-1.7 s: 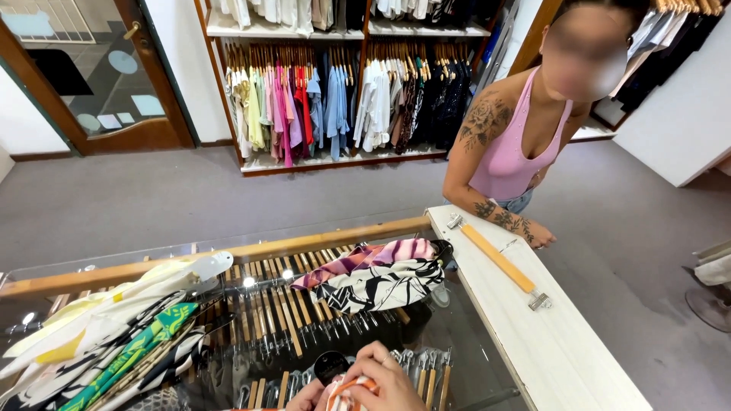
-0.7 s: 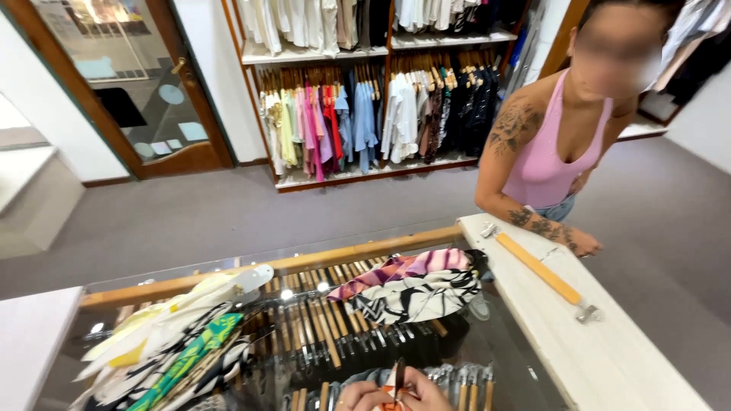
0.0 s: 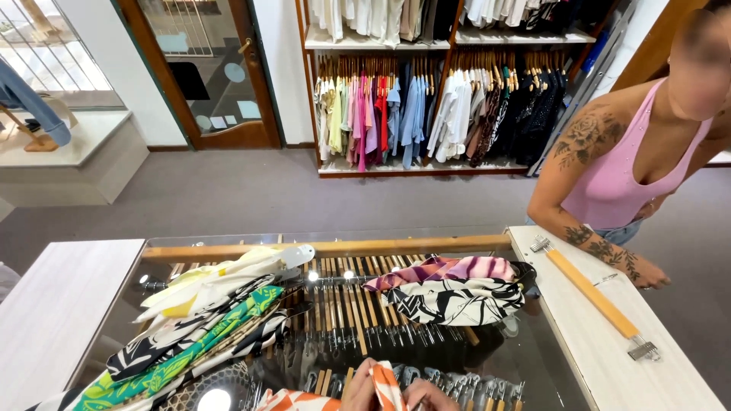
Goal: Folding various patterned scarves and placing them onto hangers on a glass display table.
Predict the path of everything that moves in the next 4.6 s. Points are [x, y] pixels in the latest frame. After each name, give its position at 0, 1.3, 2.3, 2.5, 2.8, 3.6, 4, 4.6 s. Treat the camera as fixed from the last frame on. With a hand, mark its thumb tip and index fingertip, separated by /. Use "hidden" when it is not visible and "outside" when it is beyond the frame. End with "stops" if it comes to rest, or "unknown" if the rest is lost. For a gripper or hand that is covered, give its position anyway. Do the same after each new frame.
orange and white striped scarf: [365, 394] [403, 394] [413, 395] [403, 393] [404, 391] [412, 395] [400, 378] [355, 359]
black plastic scarf hanger: hidden [454, 338] [415, 324] [405, 314] [401, 313] [413, 320] [416, 336] hidden
left hand: [392, 380]/[390, 392] [408, 352]/[417, 336] [409, 342]/[406, 356] [404, 336]/[405, 354] [402, 336]/[398, 364] [407, 342]/[405, 339] [413, 349]/[413, 341] [406, 353]/[406, 342]
right hand: outside [441, 354]/[453, 326] [446, 340]/[448, 336] [433, 352]/[424, 343] [411, 372]/[443, 328] [437, 348]/[435, 343] [434, 352]/[439, 349] [423, 362]/[416, 356]

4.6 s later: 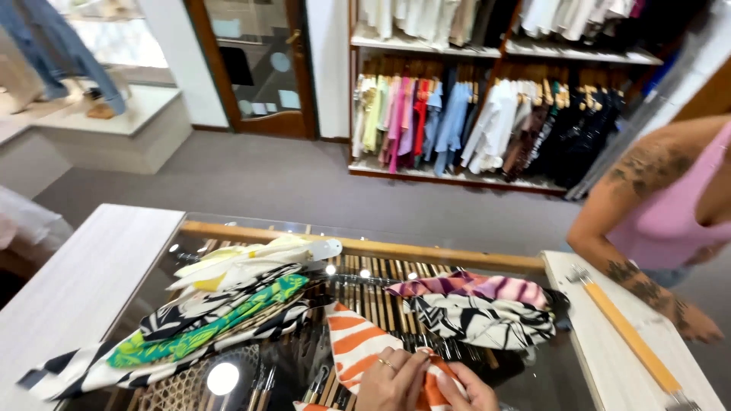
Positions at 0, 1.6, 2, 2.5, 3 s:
orange and white striped scarf: [371, 360] [408, 387] [414, 386] [481, 401] [475, 394]
black plastic scarf hanger: hidden [429, 359] [446, 389] [502, 335] [602, 352]
left hand: [424, 362]/[426, 352] [432, 390]/[425, 382] outside/[445, 379] unknown
right hand: [440, 374]/[432, 366] [533, 361]/[514, 368] [452, 394]/[451, 392] [507, 346]/[506, 347] [599, 354]/[593, 364]

